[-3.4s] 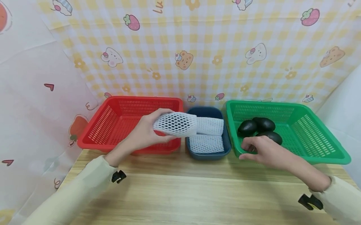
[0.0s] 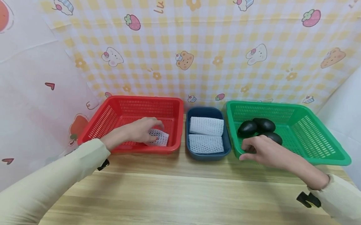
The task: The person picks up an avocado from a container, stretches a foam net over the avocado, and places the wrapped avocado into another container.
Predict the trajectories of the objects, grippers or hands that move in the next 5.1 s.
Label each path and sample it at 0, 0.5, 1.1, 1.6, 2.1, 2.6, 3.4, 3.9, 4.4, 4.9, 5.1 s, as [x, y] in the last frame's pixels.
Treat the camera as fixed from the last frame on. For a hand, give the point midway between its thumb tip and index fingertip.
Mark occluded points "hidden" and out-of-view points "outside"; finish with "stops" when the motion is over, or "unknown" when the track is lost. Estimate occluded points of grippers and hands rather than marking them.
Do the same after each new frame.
avocado wrapped in white foam net: [156, 137] [143, 134] stops
dark avocado: [271, 137] [271, 137] [271, 137] [271, 137] [271, 137] [271, 137] [271, 137] [265, 141] [263, 143] [264, 142] [263, 138]
left hand: [159, 136] [173, 151] stops
right hand: [242, 158] [242, 159] [242, 159] [242, 159] [254, 138] [263, 129] [268, 134] [266, 138] [264, 140] [265, 139] [264, 136]

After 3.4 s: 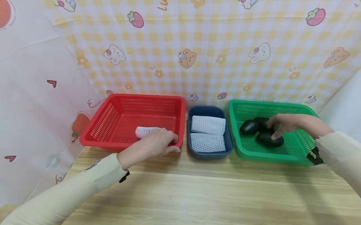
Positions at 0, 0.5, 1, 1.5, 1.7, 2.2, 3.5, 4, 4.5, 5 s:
dark avocado: [270, 139] [269, 140] [268, 141] [269, 141] [268, 137] [263, 131] [230, 162] [226, 179] [224, 184] [224, 184]
left hand: [175, 151] [175, 151] [175, 151] [175, 151] [175, 151] [175, 151] [176, 149] [188, 143] [208, 146] [213, 143]
right hand: [269, 133] [268, 137] [265, 139] [266, 138] [265, 135] [261, 131] [227, 164] [223, 181] [221, 186] [220, 186]

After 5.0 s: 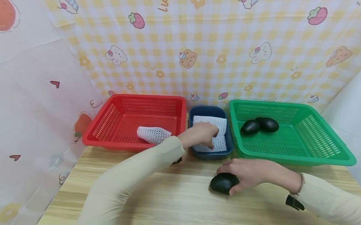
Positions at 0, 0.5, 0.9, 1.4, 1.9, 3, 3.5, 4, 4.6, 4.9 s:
white foam net sleeve: [213, 144] [214, 144] [214, 145] [214, 143] [215, 140] [212, 142] [209, 137] [207, 134] [209, 135] [209, 138]
left hand: [214, 143] [212, 144] [212, 143] [212, 142] [212, 141] [208, 141] [203, 137] [201, 132] [203, 131] [200, 130]
right hand: [221, 186] [221, 185] [221, 184] [221, 184] [221, 184] [220, 179] [223, 164] [229, 139] stops

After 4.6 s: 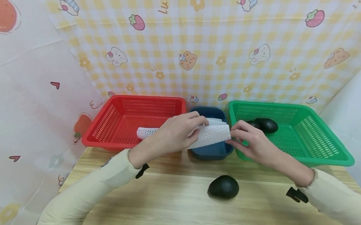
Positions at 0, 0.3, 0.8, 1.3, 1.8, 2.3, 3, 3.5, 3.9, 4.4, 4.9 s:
dark avocado: [223, 187] [223, 187] [223, 187] [223, 187] [223, 187] [223, 187] [223, 188] [222, 189] [223, 182] [226, 169] [235, 154]
white foam net sleeve: [209, 136] [209, 139] [214, 131] [201, 136] [199, 143] [199, 139] [201, 140] [202, 143] [201, 142] [198, 137] [196, 134]
left hand: [203, 132] [200, 131] [190, 134] [176, 123] [180, 129] [179, 129] [182, 135] [183, 136] [181, 135] [179, 131] [176, 128]
right hand: [227, 144] [230, 142] [236, 134] [226, 156] [224, 164] [222, 164] [222, 192] [220, 191] [221, 184] [225, 172] [234, 157]

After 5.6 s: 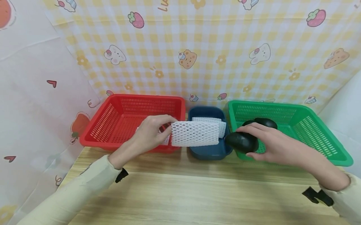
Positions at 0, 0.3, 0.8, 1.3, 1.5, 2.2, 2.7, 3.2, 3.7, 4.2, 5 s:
dark avocado: [241, 142] [238, 140] [232, 138] [227, 140] [227, 140] [223, 146] [220, 143] [218, 139] [216, 137] [213, 137] [212, 140]
white foam net sleeve: [195, 134] [197, 134] [201, 135] [203, 137] [203, 138] [208, 144] [206, 141] [207, 139] [206, 137] [207, 138] [208, 140]
left hand: [175, 129] [177, 129] [181, 129] [183, 131] [183, 131] [212, 146] [209, 143] [211, 141] [211, 140] [213, 141] [215, 143]
right hand: [240, 145] [238, 142] [230, 138] [227, 141] [226, 141] [221, 144] [222, 143] [226, 141] [226, 141] [225, 141] [223, 143]

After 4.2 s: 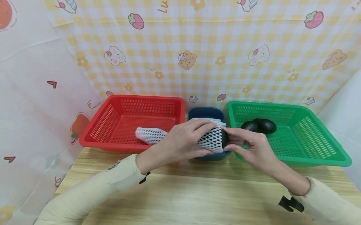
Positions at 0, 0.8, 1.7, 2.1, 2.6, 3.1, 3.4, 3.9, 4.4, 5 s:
dark avocado: [213, 137] [211, 140] [210, 140] [210, 141] [210, 140] [209, 140] [209, 140] [210, 143] [205, 139] [192, 138]
white foam net sleeve: [207, 138] [208, 140] [209, 140] [209, 140] [209, 140] [209, 139] [208, 140] [212, 142] [208, 140] [196, 139]
left hand: [213, 141] [214, 143] [217, 143] [217, 144] [218, 144] [217, 143] [217, 143] [221, 147] [206, 143] [193, 141]
right hand: [225, 141] [223, 143] [221, 141] [219, 142] [219, 142] [221, 140] [224, 131] [212, 138] [212, 138] [226, 148]

